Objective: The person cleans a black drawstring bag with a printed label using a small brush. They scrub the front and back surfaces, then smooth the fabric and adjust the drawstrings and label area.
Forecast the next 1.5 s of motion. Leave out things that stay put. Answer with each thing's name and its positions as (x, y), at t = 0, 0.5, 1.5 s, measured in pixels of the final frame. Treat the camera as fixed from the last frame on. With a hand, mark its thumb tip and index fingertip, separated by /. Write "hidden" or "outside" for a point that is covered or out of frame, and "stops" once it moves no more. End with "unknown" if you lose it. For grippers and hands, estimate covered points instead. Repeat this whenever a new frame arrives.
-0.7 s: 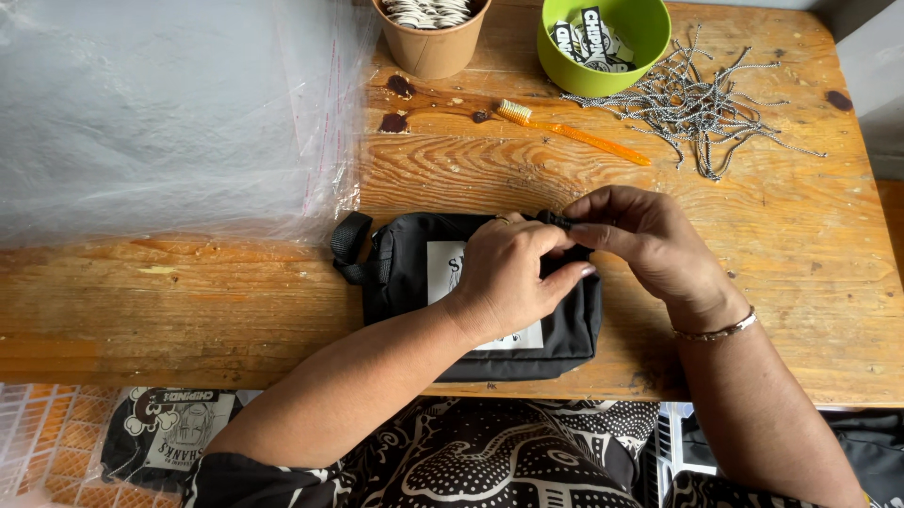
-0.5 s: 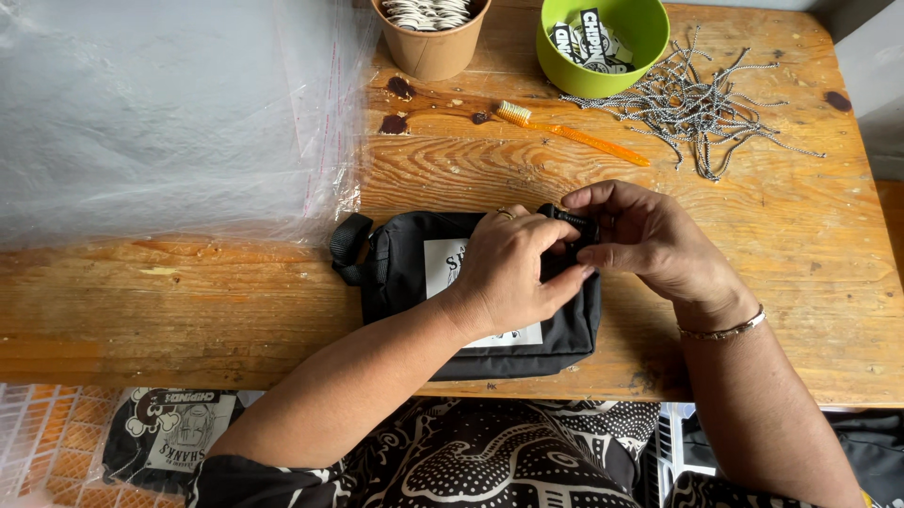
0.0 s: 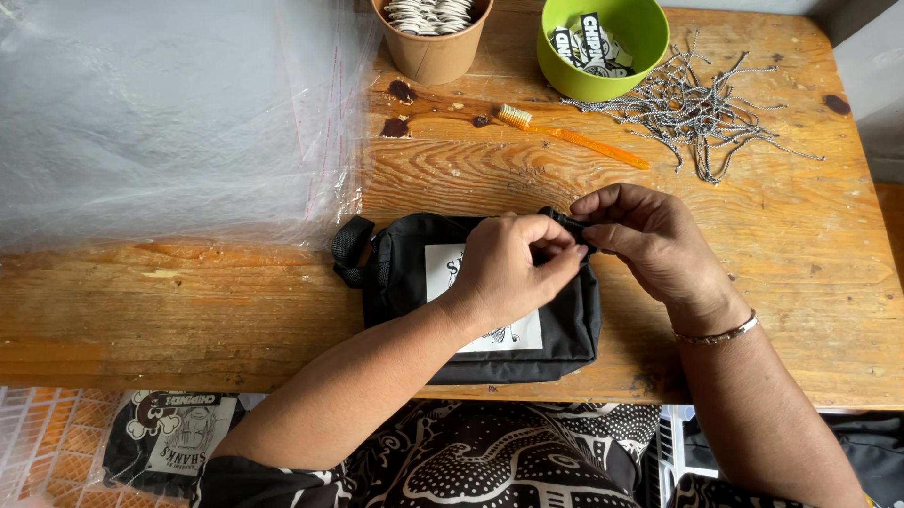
left hand: (585, 254)/(574, 252) (560, 245)/(561, 233) (533, 221)/(539, 211)
right hand: (586, 234)/(584, 207) (554, 284)/(560, 214) (562, 268)/(573, 218)

